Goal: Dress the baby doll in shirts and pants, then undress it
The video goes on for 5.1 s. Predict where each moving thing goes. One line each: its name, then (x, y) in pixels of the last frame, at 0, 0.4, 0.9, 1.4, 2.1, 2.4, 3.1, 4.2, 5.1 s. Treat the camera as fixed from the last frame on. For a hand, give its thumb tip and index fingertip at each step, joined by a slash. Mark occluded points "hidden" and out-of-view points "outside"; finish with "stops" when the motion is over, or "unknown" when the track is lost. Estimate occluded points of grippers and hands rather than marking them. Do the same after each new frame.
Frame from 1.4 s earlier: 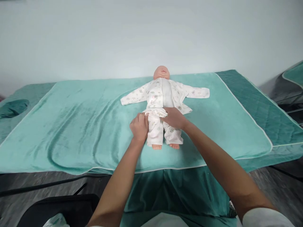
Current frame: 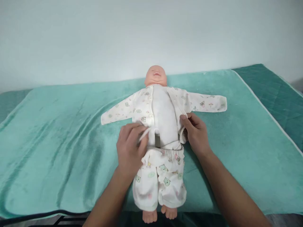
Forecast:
white printed baby shirt: (178, 108) (189, 117) (195, 117) (192, 107) stops
white printed baby pants: (159, 177) (159, 177) (159, 177) (159, 177) (157, 176) (156, 177) (155, 172) (153, 155) (156, 154)
left hand: (146, 134)/(148, 131) (104, 123)/(108, 130) (110, 133)/(109, 135) (134, 137)/(132, 144) (138, 149)/(137, 149) (136, 157)/(134, 155) (132, 143)/(130, 143) (133, 114)/(132, 116) (139, 120)/(135, 123)
right hand: (182, 116)/(182, 123) (196, 113)/(195, 115) (231, 121)/(231, 116) (190, 131)/(192, 136) (176, 150)/(181, 148) (175, 161)/(181, 156) (178, 157)/(180, 155) (174, 123)/(180, 123) (176, 132)/(178, 129)

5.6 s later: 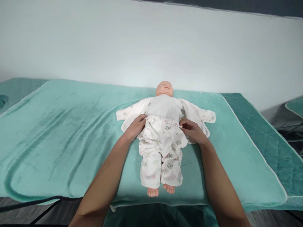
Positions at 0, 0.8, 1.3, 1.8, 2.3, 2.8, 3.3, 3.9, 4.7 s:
white printed baby pants: (162, 148) (164, 146) (165, 146) (166, 146) (164, 147) (164, 147) (165, 148) (169, 150) (169, 148)
left hand: (150, 119)/(147, 122) (151, 119)/(154, 119) (155, 119)/(158, 118) (153, 116)/(156, 115) (155, 120)/(156, 118) (153, 118)/(154, 116) (152, 119)/(153, 115) (154, 121)/(155, 117) (150, 118)/(153, 115)
right hand: (179, 128)/(181, 129) (181, 123)/(183, 128) (176, 124)/(177, 120) (178, 124)/(177, 115) (176, 124)/(175, 118) (177, 122)/(176, 119) (178, 122)/(179, 121) (180, 123)/(178, 118) (184, 121)/(182, 114)

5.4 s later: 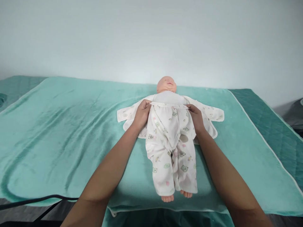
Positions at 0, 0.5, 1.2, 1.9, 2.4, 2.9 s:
white printed baby pants: (170, 145) (170, 145) (169, 141) (168, 138) stops
left hand: (154, 104)/(152, 107) (155, 103)/(157, 105) (158, 99)/(156, 101) (154, 96)/(155, 95) (152, 105)/(157, 98) (149, 115)/(154, 111)
right hand: (184, 110)/(183, 110) (183, 107)/(181, 108) (176, 99)/(177, 102) (175, 95)/(175, 96) (178, 108)/(175, 99) (182, 115)/(180, 115)

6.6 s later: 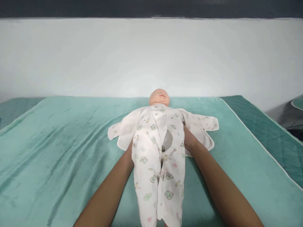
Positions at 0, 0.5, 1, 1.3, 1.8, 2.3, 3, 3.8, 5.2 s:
white printed baby pants: (159, 161) (159, 159) (160, 158) (159, 159) (160, 195) (158, 210) outside (155, 207) (171, 167)

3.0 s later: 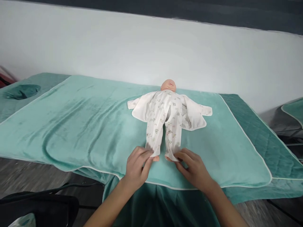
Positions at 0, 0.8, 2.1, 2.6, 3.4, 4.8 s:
white printed baby pants: (165, 124) (165, 125) (171, 122) (171, 122) (169, 127) (169, 127)
left hand: (150, 156)/(155, 155) (149, 161)/(155, 157) (164, 122)/(163, 115) (164, 121)/(164, 117) (156, 129)/(156, 132) (143, 117)/(142, 115)
right hand: (175, 160)/(175, 160) (157, 161)/(160, 164) (175, 125)/(175, 115) (175, 129)/(172, 122) (180, 130)/(182, 133) (199, 114)/(201, 115)

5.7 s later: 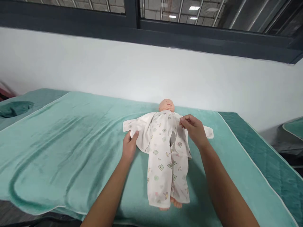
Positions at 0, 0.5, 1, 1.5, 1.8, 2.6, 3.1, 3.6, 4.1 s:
white printed baby shirt: (180, 136) (176, 129) (175, 132) (170, 129) (168, 130) stops
left hand: (138, 131)/(139, 134) (161, 132)/(162, 137) (169, 110)/(170, 110) (169, 112)/(165, 114) (169, 109)/(166, 112) (169, 110)/(169, 114) (170, 110)/(168, 114) (169, 113)/(170, 112) (168, 111)/(168, 117)
right hand: (182, 119)/(182, 124) (169, 115)/(175, 119) (172, 116)/(174, 120) (173, 109)/(172, 112) (173, 110)/(169, 111) (172, 111)/(170, 112) (169, 113)/(170, 115) (173, 115)/(171, 114) (176, 115)/(169, 116)

